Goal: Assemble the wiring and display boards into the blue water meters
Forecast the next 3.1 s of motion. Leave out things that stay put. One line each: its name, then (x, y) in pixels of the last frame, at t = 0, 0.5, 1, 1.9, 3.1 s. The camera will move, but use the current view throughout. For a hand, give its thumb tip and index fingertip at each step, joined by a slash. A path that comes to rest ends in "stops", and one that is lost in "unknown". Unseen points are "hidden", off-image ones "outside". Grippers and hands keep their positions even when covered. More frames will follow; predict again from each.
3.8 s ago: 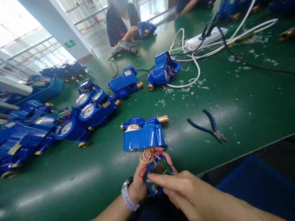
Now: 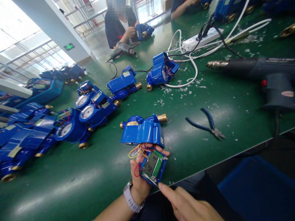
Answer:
LCD display board in blue housing with wires: (153, 167) (154, 168) (154, 170) (155, 168) (169, 139)
green-handled screwdriver: hidden hidden hidden (166, 180) (223, 117)
dark gray heat gun: (270, 72) (270, 72) (270, 72) (270, 72) (289, 62)
left hand: (133, 158)/(152, 147) (139, 156)/(156, 149) (139, 155)/(158, 150) (143, 156)/(159, 151) (163, 141)/(160, 127)

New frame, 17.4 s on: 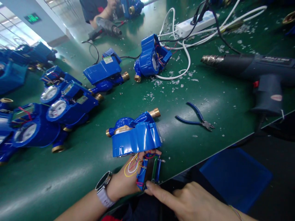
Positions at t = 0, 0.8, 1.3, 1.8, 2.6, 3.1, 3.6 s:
LCD display board in blue housing with wires: (149, 171) (151, 177) (151, 177) (149, 177) (147, 178) (150, 167) (155, 161)
green-handled screwdriver: hidden (165, 198) hidden hidden (195, 194) (187, 180) (187, 177)
left hand: (156, 178)/(158, 154) (158, 206)/(163, 161) (157, 212)/(161, 159) (156, 209)/(161, 161) (142, 200)/(146, 156) (128, 181)/(135, 170) (157, 177)/(149, 150)
right hand: (185, 206)/(148, 187) (194, 206)/(164, 201) (184, 208)/(147, 189) (170, 209)/(143, 197) (195, 200)/(181, 182) (185, 183)/(178, 179) (182, 184)/(178, 175)

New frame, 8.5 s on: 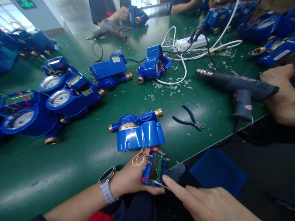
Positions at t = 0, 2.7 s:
green-handled screwdriver: (170, 189) (176, 192)
right hand: (200, 199)/(165, 178) (183, 197)/(163, 183)

